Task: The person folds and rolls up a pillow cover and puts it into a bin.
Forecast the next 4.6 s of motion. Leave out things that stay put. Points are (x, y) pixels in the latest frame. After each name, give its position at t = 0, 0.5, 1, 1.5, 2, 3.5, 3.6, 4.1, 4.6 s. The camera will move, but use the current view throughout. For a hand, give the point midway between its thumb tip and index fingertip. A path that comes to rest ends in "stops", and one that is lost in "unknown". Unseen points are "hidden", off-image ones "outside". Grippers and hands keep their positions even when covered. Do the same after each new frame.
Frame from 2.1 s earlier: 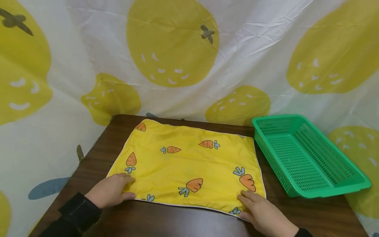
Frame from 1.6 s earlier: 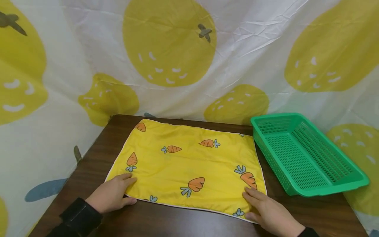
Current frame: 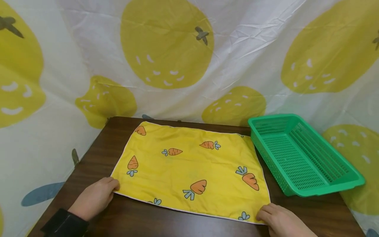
yellow carrot-print pillow cover: (191, 170) (191, 170) (190, 170) (187, 187) (184, 177) (186, 169) (186, 169) (185, 177) (185, 181)
left hand: (119, 187) (115, 187) (113, 185) (101, 192) (102, 160) (125, 152) (124, 154) (119, 161) (122, 157)
right hand: (256, 216) (253, 210) (260, 212) (266, 219) (260, 172) (244, 167) (245, 165) (246, 175) (244, 168)

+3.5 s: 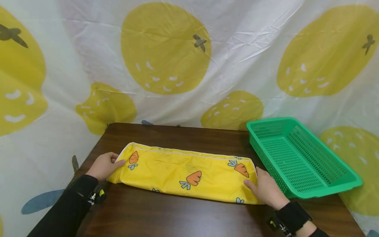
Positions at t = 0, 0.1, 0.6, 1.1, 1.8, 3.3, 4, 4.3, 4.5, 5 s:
yellow carrot-print pillow cover: (186, 174) (186, 174) (184, 182) (185, 185) (185, 181) (184, 181) (184, 180) (183, 180) (184, 181) (181, 180)
left hand: (124, 158) (124, 159) (118, 166) (122, 162) (118, 155) (108, 183) (103, 182) unknown
right hand: (243, 170) (244, 168) (246, 178) (244, 172) (247, 165) (243, 194) (245, 196) (245, 196) (245, 191) (244, 193)

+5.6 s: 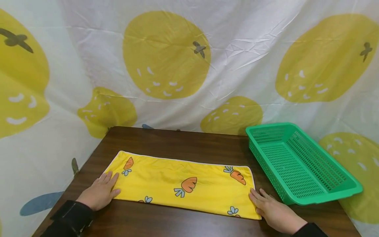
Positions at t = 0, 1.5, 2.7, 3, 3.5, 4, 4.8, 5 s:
yellow carrot-print pillow cover: (179, 184) (177, 177) (176, 177) (175, 177) (172, 176) (169, 176) stops
left hand: (122, 178) (123, 160) (141, 168) (140, 166) (138, 163) (137, 161) stops

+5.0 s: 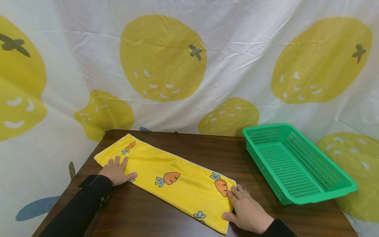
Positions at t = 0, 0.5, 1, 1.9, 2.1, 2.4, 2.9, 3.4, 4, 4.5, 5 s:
yellow carrot-print pillow cover: (166, 178) (163, 176) (159, 174) stops
left hand: (134, 162) (133, 159) (129, 155) (200, 213) (203, 223) (204, 225) (209, 226) (205, 229) (199, 220) (200, 215) (196, 220)
right hand: (219, 198) (216, 200) (212, 203) (210, 199) (210, 198) (210, 196) (211, 193) (211, 194) (211, 197) (209, 193) (213, 191)

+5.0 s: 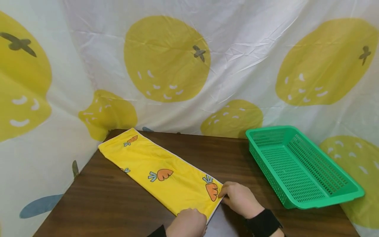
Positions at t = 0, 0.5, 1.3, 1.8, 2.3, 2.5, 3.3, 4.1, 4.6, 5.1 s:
right hand: (215, 193) (216, 189) (215, 187) (215, 187) (214, 186) (214, 186) (214, 184) (214, 187) (214, 195) (213, 192)

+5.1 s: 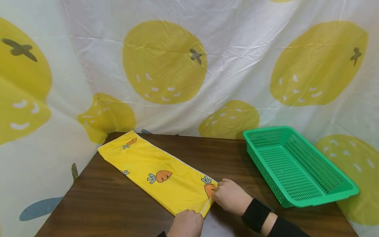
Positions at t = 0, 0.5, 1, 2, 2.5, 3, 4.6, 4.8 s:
yellow carrot-print pillow cover: (160, 176) (160, 175) (168, 180) (173, 180) stops
left hand: (194, 222) (192, 220) (195, 227) (192, 229) (196, 233) (197, 229) (191, 230) (191, 229)
right hand: (212, 192) (210, 188) (217, 195) (217, 192) (218, 197) (217, 199) (212, 190) (212, 190)

